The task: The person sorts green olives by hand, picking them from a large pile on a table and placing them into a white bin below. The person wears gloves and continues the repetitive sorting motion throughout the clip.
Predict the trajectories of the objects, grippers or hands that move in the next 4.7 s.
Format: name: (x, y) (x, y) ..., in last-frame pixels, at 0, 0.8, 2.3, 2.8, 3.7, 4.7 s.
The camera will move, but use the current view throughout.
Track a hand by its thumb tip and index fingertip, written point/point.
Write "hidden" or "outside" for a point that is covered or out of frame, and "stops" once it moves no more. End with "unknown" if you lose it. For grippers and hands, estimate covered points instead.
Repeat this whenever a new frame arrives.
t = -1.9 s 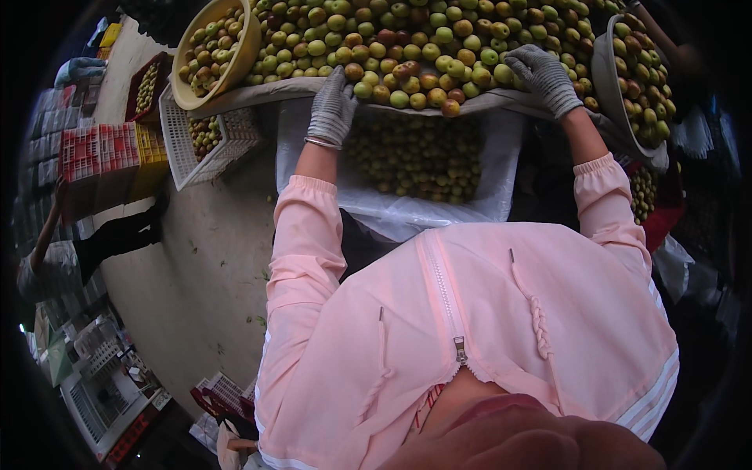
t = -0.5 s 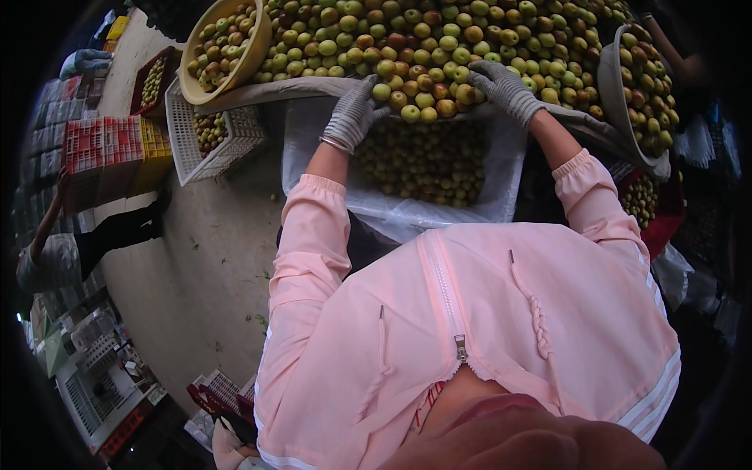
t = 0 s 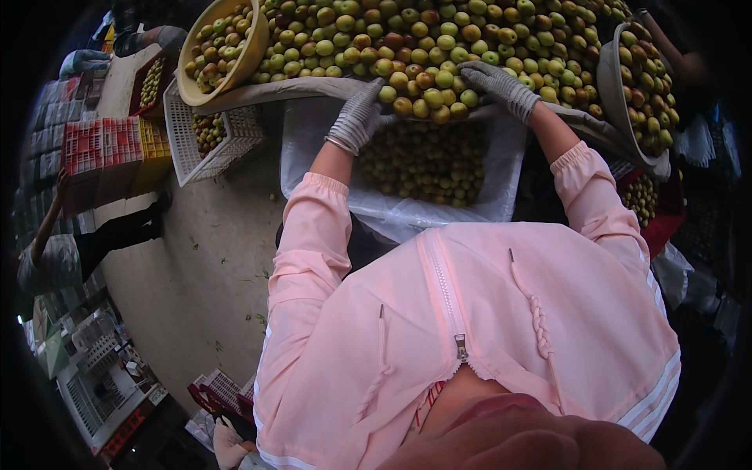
bunch of green olives: (428, 95) (427, 112) hidden hidden hidden hidden
bunch of green olives: hidden hidden (395, 70) (411, 83) (409, 89) (427, 82)
left hand: (383, 79)/(389, 76) (410, 107)/(415, 86) (360, 68)/(360, 57) (354, 67)/(362, 63) (361, 66)/(368, 65) (365, 62)/(369, 60)
right hand: (464, 73)/(457, 68) (440, 87)/(429, 83) (392, 70)/(391, 45) (439, 77)/(440, 72) (446, 85)/(436, 78) (657, 173)/(664, 162)

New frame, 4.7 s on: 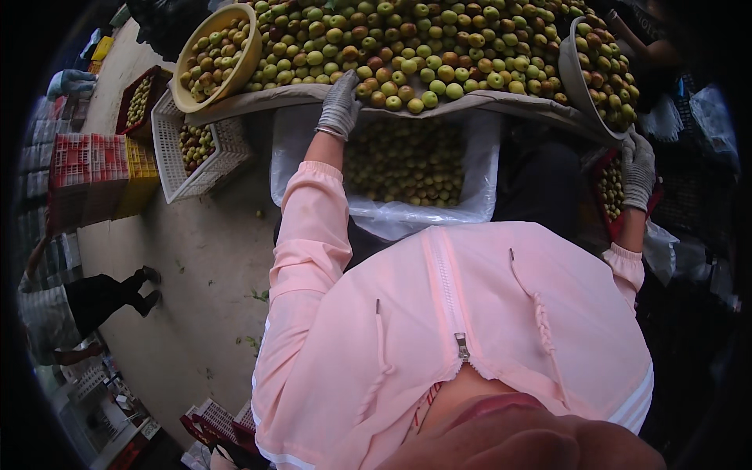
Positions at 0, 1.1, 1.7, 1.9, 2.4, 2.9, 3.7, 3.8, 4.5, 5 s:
left hand: (349, 72)/(352, 72) (351, 70)/(354, 68) (350, 71)/(353, 70) (351, 72)/(355, 71) (357, 70)/(362, 67) (357, 73)/(363, 69) (354, 74)/(362, 67) (355, 73)/(361, 65) (355, 73)/(362, 65) (360, 70)/(369, 63)
right hand: (624, 142)/(629, 132) (584, 131)/(588, 126) (471, 75)/(474, 61) (446, 69)/(449, 57) (416, 57)/(423, 51) (398, 56)/(405, 51) (394, 54)/(398, 54) (394, 55)/(398, 54) (386, 58)/(388, 50) (393, 62)/(390, 56)

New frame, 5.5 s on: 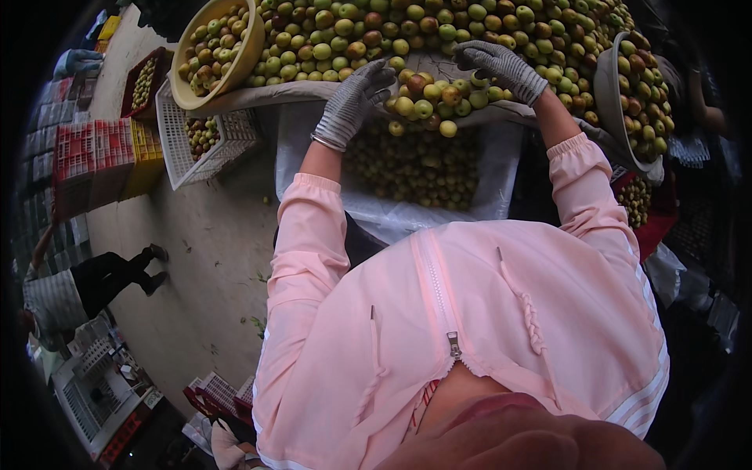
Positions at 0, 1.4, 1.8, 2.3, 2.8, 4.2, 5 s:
bunch of green olives: (429, 102) (432, 119) hidden hidden hidden hidden hidden
left hand: (372, 67)/(385, 61) (399, 95)/(412, 84) (372, 79)/(386, 76) (389, 81)/(399, 81) (390, 81)/(399, 80) (399, 88)/(406, 82) (425, 98)/(434, 86)
right hand: (468, 53)/(456, 51) (440, 98)/(423, 93) (508, 59)/(509, 57) (501, 77)/(504, 70) (478, 77)/(474, 66) (447, 85)/(441, 70) (435, 85)/(429, 80)

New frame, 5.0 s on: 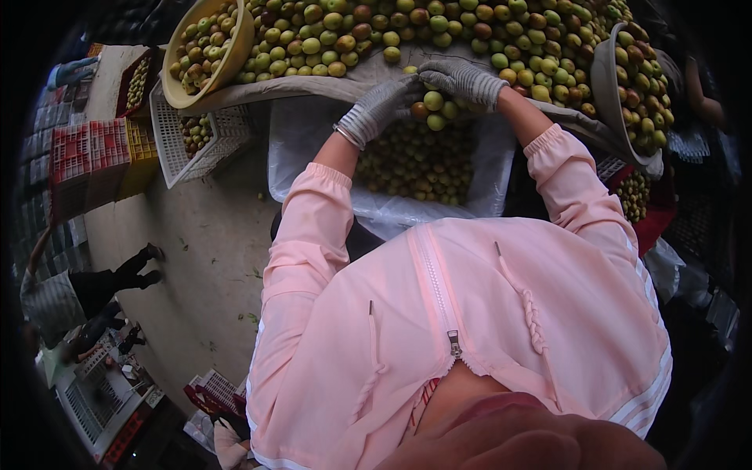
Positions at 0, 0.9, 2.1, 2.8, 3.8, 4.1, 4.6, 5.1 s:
bunch of green olives: hidden hidden (526, 74) (492, 67) (436, 84) stops
left hand: (415, 91)/(424, 78) (399, 69)/(403, 63) (394, 78)/(409, 76) (397, 75)/(405, 73) (378, 81)/(387, 75) (374, 84)/(384, 77) (380, 94)/(384, 78) (381, 87)/(388, 75)
right hand: (424, 77)/(419, 72) (472, 74)/(474, 64) (540, 57)/(551, 56) (494, 61)/(518, 51) (499, 16)/(496, 1) (476, 4)/outside (456, 22)/(449, 17) (505, 37)/(516, 35)

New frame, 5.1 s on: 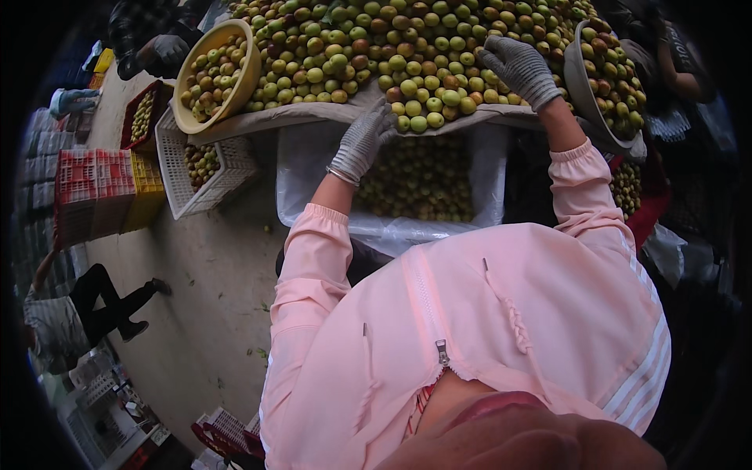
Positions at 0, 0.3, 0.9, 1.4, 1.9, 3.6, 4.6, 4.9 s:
bunch of green olives: (425, 103) (425, 103) (425, 103) (422, 105) (413, 107) (410, 107) (424, 106) (423, 107)
left hand: (381, 108)/(386, 99) (384, 109)/(390, 98) (368, 100)/(372, 97) (365, 99)/(370, 96) (365, 102)/(370, 97) (367, 96)/(369, 93) (369, 93)/(372, 91) (374, 95)/(377, 94)
right hand: (485, 52)/(494, 49) (603, 144)/(606, 143) (500, 105)/(500, 86) (457, 79)/(452, 66) (437, 83)/(429, 75) (439, 111)/(429, 89) (474, 91)/(475, 80) (459, 89)/(465, 84)

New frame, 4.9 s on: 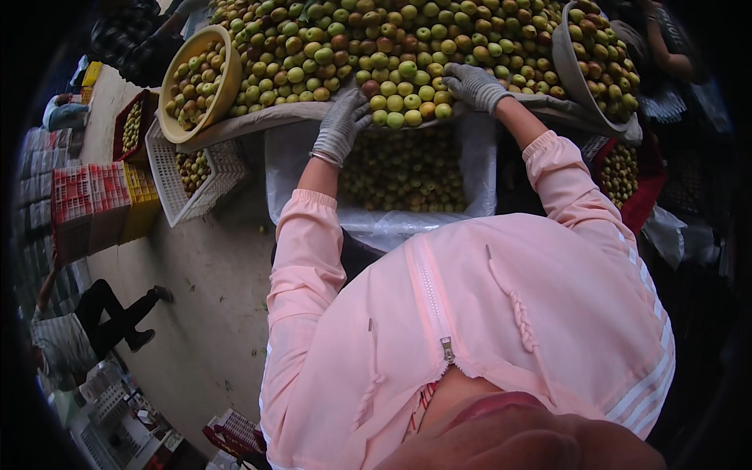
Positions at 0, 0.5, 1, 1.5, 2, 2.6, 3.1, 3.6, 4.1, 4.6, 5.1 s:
bunch of green olives: (407, 100) (406, 104) (409, 108) (424, 141) hidden hidden hidden hidden hidden hidden hidden
small bunch of green olives: hidden hidden hidden (395, 78) (395, 78) (396, 99) (387, 108) (399, 105) stops
single green olive: hidden hidden hidden hidden hidden hidden hidden hidden (395, 40) (598, 145) hidden
left hand: (355, 91)/(359, 90) (364, 95)/(367, 93) (375, 98)/(378, 95) (398, 122)/(409, 119) (341, 85)/(347, 81) (352, 90)/(353, 80) (361, 101)/(361, 87) (367, 116)/(368, 97) (361, 104)/(357, 89) (357, 100)/(352, 86) (352, 91)/(352, 80)
right hand: (443, 79)/(449, 73) (435, 83)/(437, 75) (425, 91)/(421, 82) (419, 117)/(413, 116) (408, 50)/(411, 34) (389, 71)/(388, 63) (361, 83)/(346, 75) (363, 89)/(353, 81) (392, 49)/(396, 26) (593, 143)/(598, 135) (434, 100)/(425, 84)

